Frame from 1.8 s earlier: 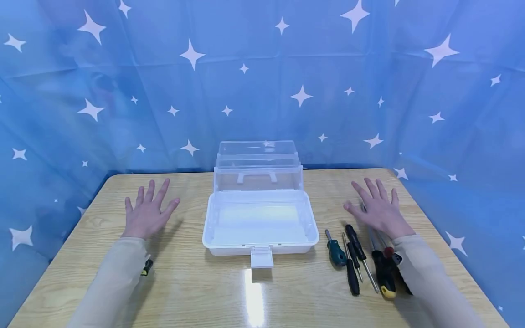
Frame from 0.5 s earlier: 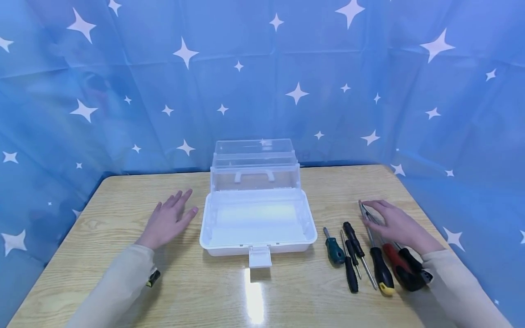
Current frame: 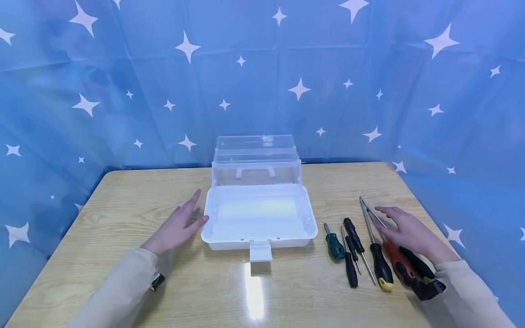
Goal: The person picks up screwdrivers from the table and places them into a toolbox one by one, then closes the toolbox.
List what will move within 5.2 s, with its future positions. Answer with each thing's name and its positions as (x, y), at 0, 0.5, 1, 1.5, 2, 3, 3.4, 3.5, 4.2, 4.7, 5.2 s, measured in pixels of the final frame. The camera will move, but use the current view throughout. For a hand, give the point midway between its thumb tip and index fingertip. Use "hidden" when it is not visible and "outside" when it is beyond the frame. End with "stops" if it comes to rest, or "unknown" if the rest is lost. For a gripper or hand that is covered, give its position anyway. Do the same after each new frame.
thin black screwdriver with yellow end: (405, 251) (405, 251) (405, 251) (404, 248) (402, 244) (394, 221) (393, 217) (393, 213) (383, 205) (378, 202) (370, 207)
left hand: (209, 202) (218, 210) (219, 213) (221, 216) unknown
right hand: (382, 217) (393, 226) (399, 234) (406, 245) (406, 248) (401, 223) (401, 217) (402, 214) (392, 206) (387, 203) (381, 208)

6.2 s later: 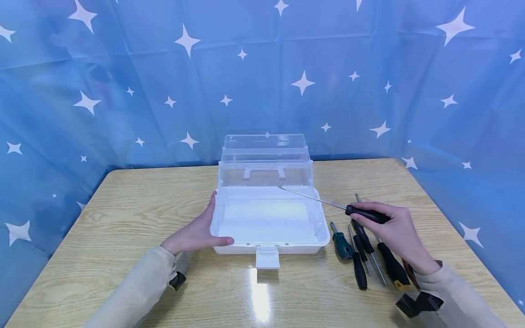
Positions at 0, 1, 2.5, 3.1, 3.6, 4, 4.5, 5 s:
thin black screwdriver with yellow end: (349, 210) (323, 216) (286, 224) (283, 229) (284, 230) (285, 230) (285, 238) (285, 238)
right hand: (361, 211) (334, 218) (294, 225) (290, 230) (291, 230) (292, 232) (295, 228) (311, 221)

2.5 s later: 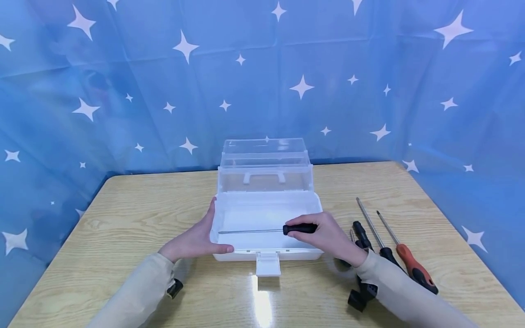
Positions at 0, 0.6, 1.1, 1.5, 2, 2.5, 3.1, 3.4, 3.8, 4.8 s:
thin black screwdriver with yellow end: (286, 230) (283, 234) (284, 235) (286, 235) (285, 243) stops
right hand: (294, 230) (291, 235) (291, 236) (292, 237) (296, 233) (311, 226) (329, 221) (337, 221) (354, 220) (377, 226)

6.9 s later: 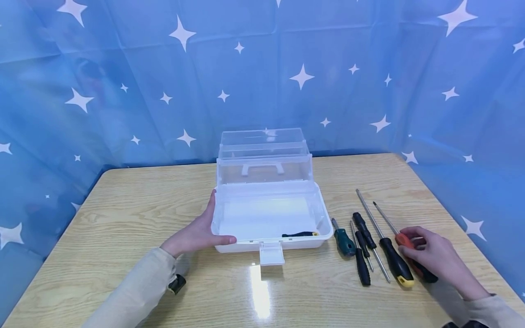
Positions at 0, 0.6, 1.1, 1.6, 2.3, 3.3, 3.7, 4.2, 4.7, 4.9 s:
orange and black screwdriver: (401, 239) (399, 221) (392, 215) (381, 211) (366, 208) (348, 207) (340, 206) (328, 204) (317, 205) (313, 205)
right hand: (407, 241) (405, 223) (400, 216) (389, 212) (375, 208) (358, 208) (350, 206) (339, 205) (326, 205) (323, 205)

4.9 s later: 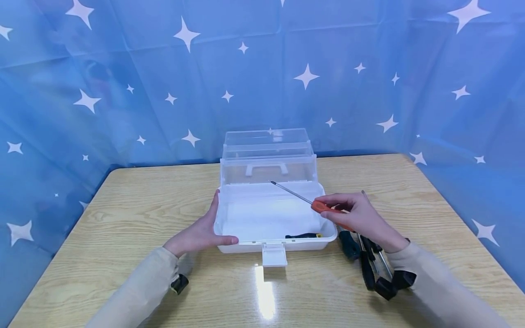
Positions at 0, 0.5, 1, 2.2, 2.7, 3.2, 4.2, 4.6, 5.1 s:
orange and black screwdriver: (317, 206) (302, 208) (290, 214) (282, 219) (281, 225) stops
right hand: (327, 207) (312, 208) (299, 215) (290, 222) (293, 216) (322, 211) (359, 212) (366, 219) (380, 225)

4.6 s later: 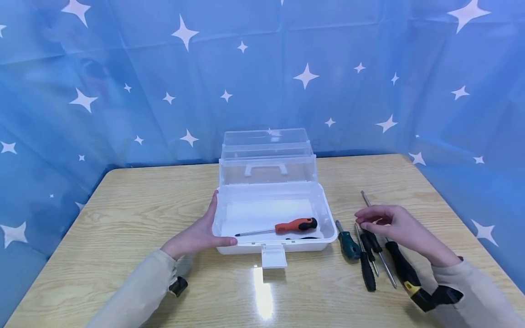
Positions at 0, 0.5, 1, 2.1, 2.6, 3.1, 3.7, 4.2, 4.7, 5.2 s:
large black and yellow flathead screwdriver: (391, 246) (391, 246) (391, 246) (391, 246) (393, 242) (390, 233) (389, 224) (392, 216) stops
right hand: (367, 219) (380, 225) (391, 232) (396, 244) (402, 242) (399, 234) (397, 225) (401, 217) stops

